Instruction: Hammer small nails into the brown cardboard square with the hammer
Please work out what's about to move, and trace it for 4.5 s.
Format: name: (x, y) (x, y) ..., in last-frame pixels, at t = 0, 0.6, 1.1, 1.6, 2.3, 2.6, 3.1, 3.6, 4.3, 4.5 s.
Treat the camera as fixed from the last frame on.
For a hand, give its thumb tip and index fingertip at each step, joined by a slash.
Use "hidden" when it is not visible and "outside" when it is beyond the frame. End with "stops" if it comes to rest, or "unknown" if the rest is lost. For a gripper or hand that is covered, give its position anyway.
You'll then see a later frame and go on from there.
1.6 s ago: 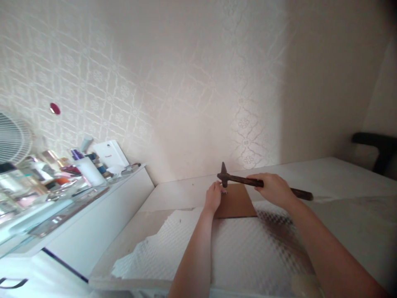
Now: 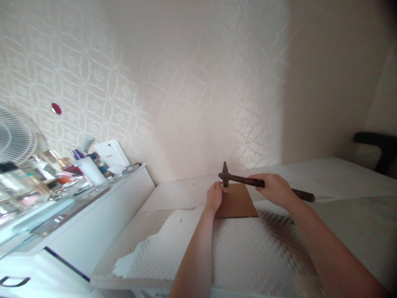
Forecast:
hammer with dark wooden handle: (261, 183) (263, 183) (276, 189) (279, 194) stops
small nail: hidden hidden hidden (193, 184) (193, 183) (193, 183) (229, 170) (225, 186) (227, 189) (228, 190)
left hand: (217, 181)/(225, 184) (217, 182)/(224, 184) (220, 184)/(225, 185) (218, 182)/(224, 183) (192, 186)/(190, 181) (192, 185)/(194, 185) (229, 171)/(231, 171) (225, 185)/(227, 184) (227, 191)/(229, 187) (227, 191)/(229, 188)
right hand: (260, 187)/(246, 180) (261, 187)/(247, 179) (274, 188)/(268, 182) (245, 187)/(242, 179) (234, 195)/(232, 189) (234, 195)/(232, 189) (233, 195)/(231, 190) (235, 196)/(233, 190) (235, 196)/(232, 190) (256, 184)/(256, 177)

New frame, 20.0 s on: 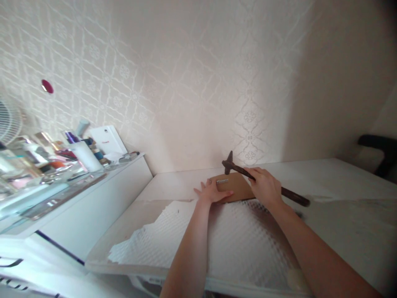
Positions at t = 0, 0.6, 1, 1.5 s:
hammer with dark wooden handle: (263, 181) (257, 183) (248, 184) (248, 183)
right hand: (254, 179)/(243, 171) (250, 180)/(238, 173) (241, 183)/(229, 176) (241, 183)/(229, 175)

